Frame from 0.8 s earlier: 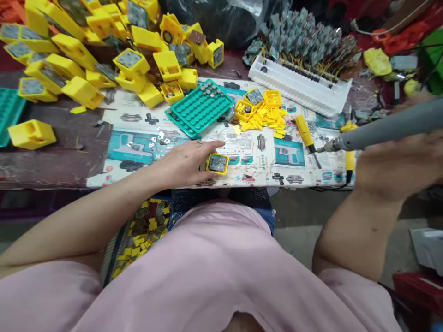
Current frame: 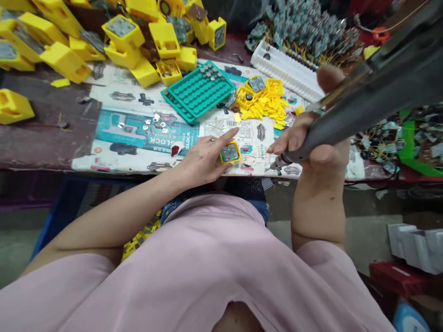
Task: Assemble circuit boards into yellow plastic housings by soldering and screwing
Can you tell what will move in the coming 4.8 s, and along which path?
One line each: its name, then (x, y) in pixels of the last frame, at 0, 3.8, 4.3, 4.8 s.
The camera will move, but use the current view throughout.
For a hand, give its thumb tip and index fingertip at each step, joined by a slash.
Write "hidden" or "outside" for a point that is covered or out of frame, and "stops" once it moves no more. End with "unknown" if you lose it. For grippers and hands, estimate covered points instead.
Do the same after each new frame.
small grey-green circuit board: (230, 152) hidden (231, 155) (218, 151)
grey electric screwdriver: hidden hidden (389, 110) (360, 122)
left hand: (228, 161)/(234, 129) (265, 136)/(262, 132) (224, 155)/(233, 151) (212, 156)/(221, 144)

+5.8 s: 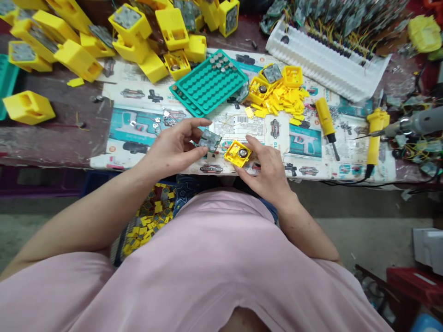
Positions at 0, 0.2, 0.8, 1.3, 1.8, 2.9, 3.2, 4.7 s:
yellow plastic housing: (237, 154) (237, 154) (237, 154) (237, 154) (238, 154) (238, 153) (239, 154) (238, 133)
small grey-green circuit board: (209, 140) (211, 138) (219, 138) (212, 138) (210, 141) (210, 140) hidden hidden
left hand: (213, 151)/(213, 127) (215, 149)/(215, 128) (221, 145)/(218, 126) (215, 145)/(212, 129) (220, 150)/(208, 134) (212, 148)/(210, 128) (229, 160)/(233, 132) (241, 136)/(238, 122)
right hand: (237, 166)/(243, 135) (237, 166)/(243, 136) (237, 166)/(244, 136) (236, 166)/(243, 137) (237, 166)/(245, 138) (239, 166)/(247, 139) (247, 152)/(247, 143) (237, 147)/(237, 136)

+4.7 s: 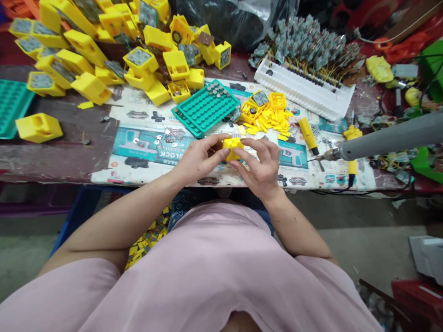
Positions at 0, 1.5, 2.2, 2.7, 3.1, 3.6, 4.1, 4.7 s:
yellow plastic housing: (233, 148) (235, 149) (235, 151) (229, 142) (235, 142) (211, 159) (245, 140) (244, 143)
small grey-green circuit board: hidden hidden hidden (211, 157) (203, 155) (192, 153) hidden hidden
left hand: (235, 151)/(233, 139) (230, 153)/(233, 139) (228, 153)/(230, 139) (224, 139)/(228, 134) (226, 143)/(228, 127) (208, 140)/(226, 136) (216, 150)/(221, 138) (211, 146)/(219, 138)
right hand: (232, 161)/(232, 151) (232, 160)/(235, 150) (227, 165)/(232, 165) (248, 154)/(250, 146) (239, 150)/(238, 138) (222, 170)/(213, 160) (250, 147)/(249, 139) (250, 149)/(251, 142)

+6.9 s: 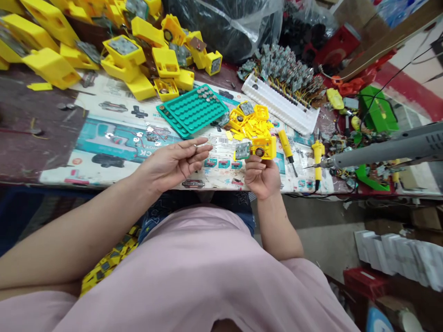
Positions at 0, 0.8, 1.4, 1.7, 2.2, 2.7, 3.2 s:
yellow plastic housing: (263, 148) (267, 149) (255, 156) (222, 164) (219, 169) (221, 169) (226, 168)
small grey-green circuit board: (242, 150) (246, 151) (239, 163) (235, 145) (224, 151) (214, 156) (205, 161)
left hand: (197, 150)/(207, 139) (199, 149)/(206, 139) (198, 157)/(214, 156) (192, 156)/(211, 155) (206, 155)/(214, 153) (214, 164)/(216, 159) (212, 165)/(210, 166)
right hand: (257, 151)/(260, 159) (259, 150)/(263, 164) (268, 151)/(258, 150) (232, 175)/(225, 170) (222, 182)/(235, 169) (218, 177)/(228, 157) (224, 179)/(227, 157)

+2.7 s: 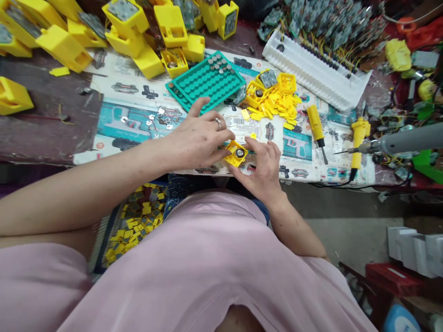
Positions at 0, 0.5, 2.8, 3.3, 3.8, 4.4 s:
yellow plastic housing: (235, 154) (240, 153) (247, 166) (247, 166) (244, 160) (241, 154)
small grey-green circuit board: (227, 139) (218, 145) hidden hidden hidden hidden
yellow soldering gun: (359, 138) (359, 138) hidden (288, 92) (323, 119) (336, 191)
left hand: (228, 148)/(230, 142) (225, 149)/(224, 151) (245, 171)/(254, 165) (285, 57)/(308, 78) (315, 108)/(320, 127) (228, 151)/(220, 153)
right hand: (231, 163)/(243, 139) (239, 164)/(242, 140) (342, 220)/(361, 214) (266, 188)/(274, 182) (333, 137)/(369, 82) (320, 181)/(337, 157)

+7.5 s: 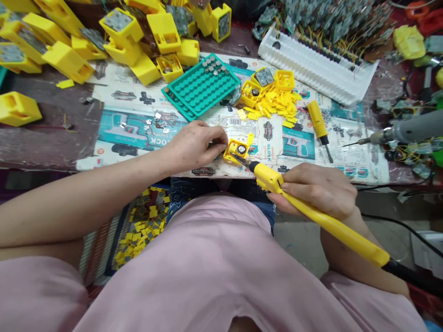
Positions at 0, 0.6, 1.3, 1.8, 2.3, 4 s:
yellow soldering gun: (291, 196) (290, 193) (290, 197) (288, 196) (310, 193) hidden
right hand: (270, 191)/(283, 196) (272, 187)/(285, 193) (270, 193)/(279, 184) (270, 190)/(276, 182) (287, 188)/(313, 170) unknown

